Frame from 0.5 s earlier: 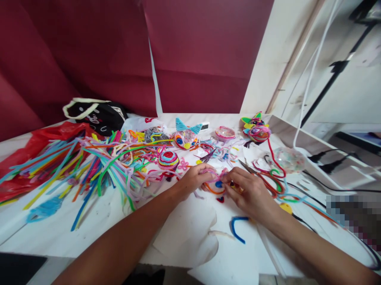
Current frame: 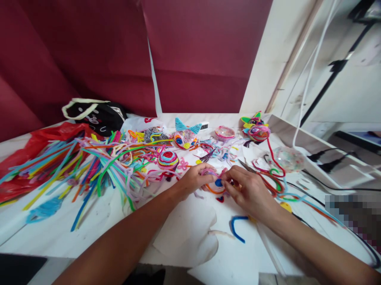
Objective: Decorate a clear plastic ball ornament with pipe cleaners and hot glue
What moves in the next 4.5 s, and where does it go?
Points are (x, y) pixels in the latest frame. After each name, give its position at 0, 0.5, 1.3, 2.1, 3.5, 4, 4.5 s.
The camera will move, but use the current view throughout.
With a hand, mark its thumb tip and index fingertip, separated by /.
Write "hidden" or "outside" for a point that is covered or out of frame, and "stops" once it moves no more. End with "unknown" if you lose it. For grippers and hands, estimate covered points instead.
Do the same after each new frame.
small blue pipe cleaner coil: (218, 183) (219, 183) (219, 181) (218, 179) (210, 169) (206, 166) (205, 166)
yellow hot glue gun: (285, 207) (285, 207) (285, 207) (285, 207) (254, 201) stops
left hand: (216, 178)/(217, 172) (219, 183)/(216, 173) (220, 180)/(216, 172) (219, 176)/(214, 169) (209, 168)/(208, 164) (205, 171)/(204, 162) (208, 169)/(209, 165)
right hand: (225, 181)/(223, 185) (224, 180)/(221, 183) (281, 223)/(269, 209) (268, 208)/(255, 199) (267, 204)/(257, 197) (269, 204)/(254, 194) (257, 205)/(250, 195)

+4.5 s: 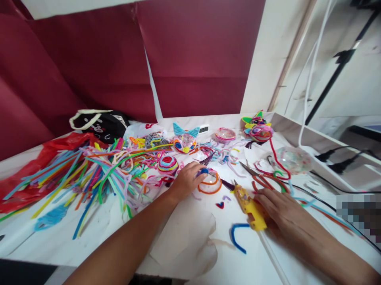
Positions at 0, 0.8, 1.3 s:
small blue pipe cleaner coil: (204, 171) (203, 166) (216, 183)
yellow hot glue gun: (251, 209) (265, 198) hidden
left hand: (207, 174)/(208, 170) (203, 167)/(201, 166) (219, 175)/(218, 180)
right hand: (260, 211)/(252, 200) (271, 212)/(262, 195) unknown

